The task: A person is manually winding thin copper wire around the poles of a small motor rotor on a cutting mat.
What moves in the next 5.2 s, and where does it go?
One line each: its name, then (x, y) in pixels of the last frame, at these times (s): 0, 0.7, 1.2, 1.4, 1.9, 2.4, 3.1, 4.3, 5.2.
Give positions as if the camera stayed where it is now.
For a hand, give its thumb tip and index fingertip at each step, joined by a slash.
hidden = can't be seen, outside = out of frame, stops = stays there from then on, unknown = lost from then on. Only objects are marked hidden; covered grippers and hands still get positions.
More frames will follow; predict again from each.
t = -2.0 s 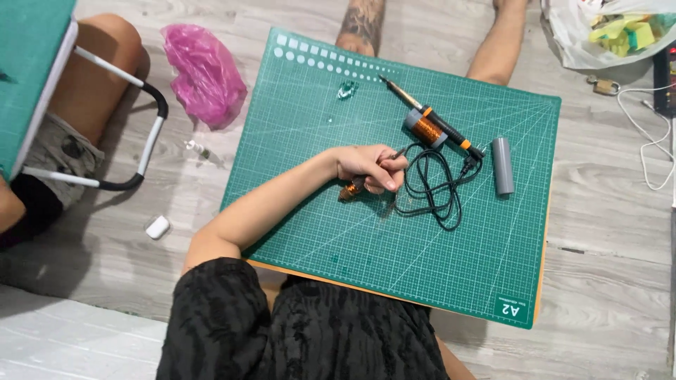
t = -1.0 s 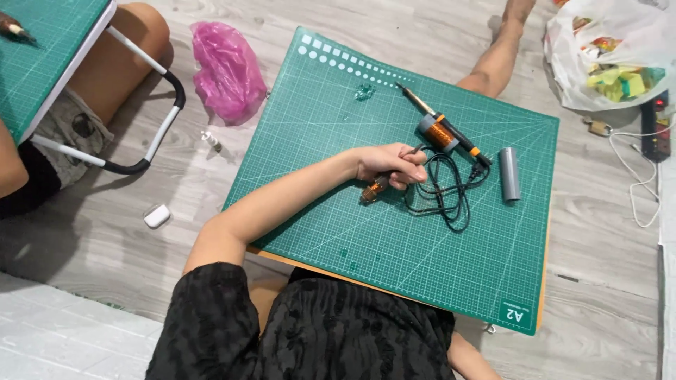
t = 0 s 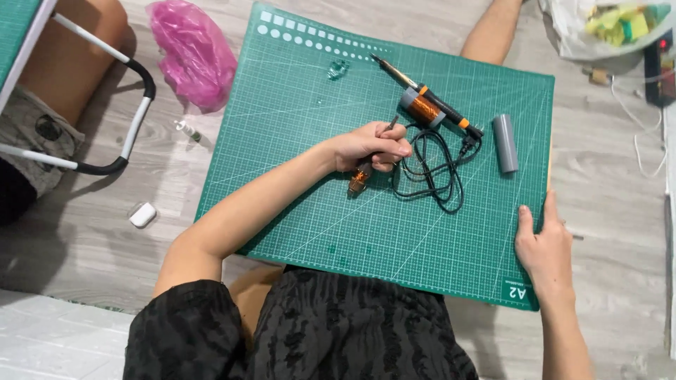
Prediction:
left hand: (404, 153)/(378, 139) (406, 143)/(375, 138) (404, 145)/(375, 143) (402, 143)/(373, 143) (404, 148)/(375, 146) (405, 153)/(376, 149) (401, 148)/(374, 145) (401, 148)/(375, 143) (394, 131)/(367, 139)
right hand: (526, 213)/(551, 192) (418, 163)/(440, 121) (443, 146)/(439, 149) (441, 154)/(443, 152) (439, 158)/(435, 164) (438, 159)/(434, 159) (492, 140)/(490, 128) (520, 127)/(518, 120) (458, 159)/(459, 154)

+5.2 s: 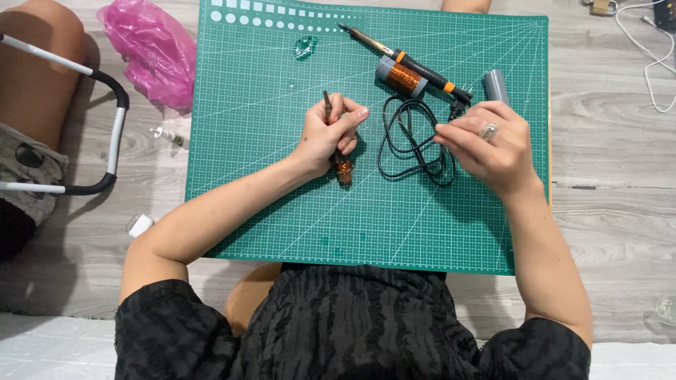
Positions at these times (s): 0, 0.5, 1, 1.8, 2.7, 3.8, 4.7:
right hand: (433, 133)/(434, 127) (452, 115)/(450, 121) (491, 85)/(481, 77) (471, 100)/(471, 91) (525, 92)/(515, 67) (475, 97)/(474, 86) (574, 83)/(552, 96)

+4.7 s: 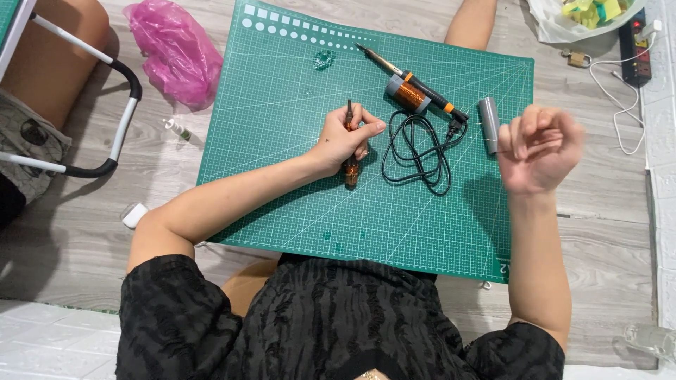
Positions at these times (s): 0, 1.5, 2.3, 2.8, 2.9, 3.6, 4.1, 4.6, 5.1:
small motor rotor with copper windings: (351, 156) (354, 162) (354, 160) (354, 160) (355, 161) (354, 161) (355, 162) (356, 164) (357, 170)
left hand: (379, 128)/(353, 128) (386, 131)/(358, 134) (384, 133)/(358, 133) (385, 134)/(358, 135) (385, 134)/(358, 134) (384, 136)/(358, 134) (385, 136)/(361, 136) (386, 141)/(361, 137) (390, 155)/(370, 147)
right hand: (561, 113)/(544, 122) (556, 122)/(540, 124) (473, 143)/(485, 148) (472, 144)/(477, 95) (473, 144)/(478, 94) (474, 135)/(476, 118) (464, 147)/(481, 98) (464, 138)/(468, 150) (407, 154)/(400, 150)

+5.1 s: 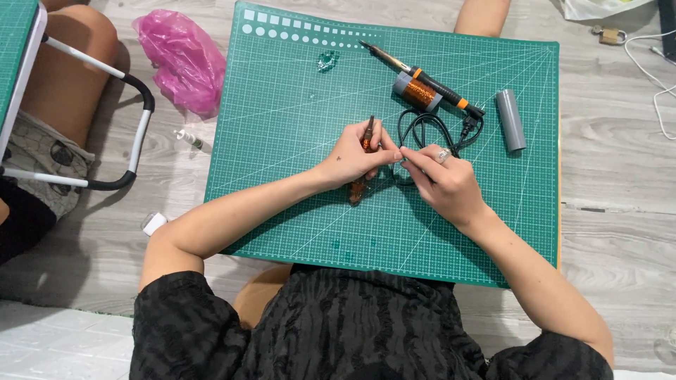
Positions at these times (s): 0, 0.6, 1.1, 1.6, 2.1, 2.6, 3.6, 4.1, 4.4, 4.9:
small motor rotor with copper windings: (361, 172) (360, 173) (363, 183) (364, 185) (363, 185) (368, 184) (369, 188) (385, 163) (388, 164) (389, 159)
left hand: (396, 154)/(374, 148) (372, 131)/(405, 142) (380, 153)/(408, 136) (392, 166)/(408, 142) (396, 169)/(407, 141) (397, 176)/(412, 137) (387, 187)/(384, 174) (398, 156)/(407, 145) (394, 153)/(409, 145) (392, 149)/(407, 143)
right hand: (411, 154)/(403, 150) (417, 162)/(395, 163) (418, 159)/(401, 153) (417, 161)/(412, 155) (406, 170)/(400, 165) (400, 172)/(402, 144) (403, 179)/(404, 150) (410, 163)/(415, 129) (413, 156)/(415, 127) (419, 153)/(419, 125)

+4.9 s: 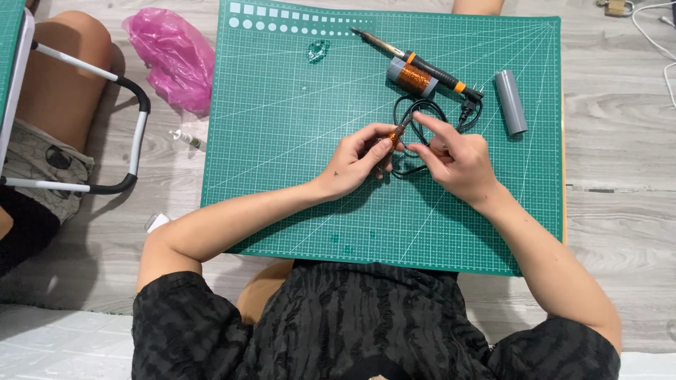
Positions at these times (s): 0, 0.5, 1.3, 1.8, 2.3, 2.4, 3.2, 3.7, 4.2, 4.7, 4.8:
small motor rotor with copper windings: (384, 149) (386, 151) (389, 174) (386, 177) (389, 169) (389, 169) (385, 159) (383, 160) (388, 163) stops
left hand: (387, 138)/(402, 131) (388, 138)/(403, 127) (402, 173)/(409, 155) (400, 165)/(396, 165) (407, 179)/(402, 159) (406, 180)/(402, 157) (397, 164)/(402, 143) (398, 165)/(403, 142) (400, 169)/(410, 147) stops
right hand: (415, 141)/(413, 112) (412, 145)/(404, 143) (426, 165)/(413, 150) (422, 174)/(408, 170) (413, 171)/(406, 158) (413, 170)/(405, 158) (416, 155)/(407, 146) (412, 159)/(401, 137) (413, 160)/(403, 144) (414, 162)/(407, 145) (415, 159)/(409, 144)

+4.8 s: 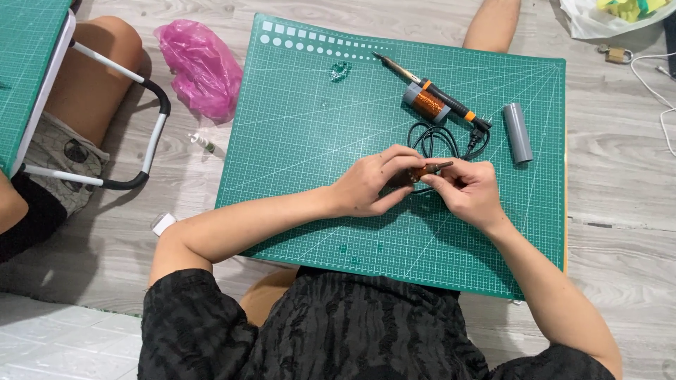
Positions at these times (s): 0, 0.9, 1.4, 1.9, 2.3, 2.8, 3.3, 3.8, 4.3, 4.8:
small motor rotor with copper windings: (404, 176) (403, 171) (405, 175) (405, 172) (405, 174) (401, 169) (403, 172) (408, 170) (413, 165) (414, 161)
left hand: (411, 184)/(425, 161) (414, 180)/(422, 156) (415, 186)/(427, 161) (411, 180)/(425, 156) (412, 183)/(424, 158) (411, 178)/(418, 152) (409, 180)/(421, 155) (406, 178)/(423, 153) (395, 155)/(404, 156) (407, 247)/(409, 251)
right hand: (426, 177)/(421, 163) (424, 170)/(418, 152) (424, 176)/(424, 161) (427, 170)/(422, 157) (423, 173)/(425, 162) (426, 168)/(423, 154) (428, 168)/(421, 150) (430, 164)/(423, 153) (435, 159)/(429, 151) (439, 154)/(433, 149)

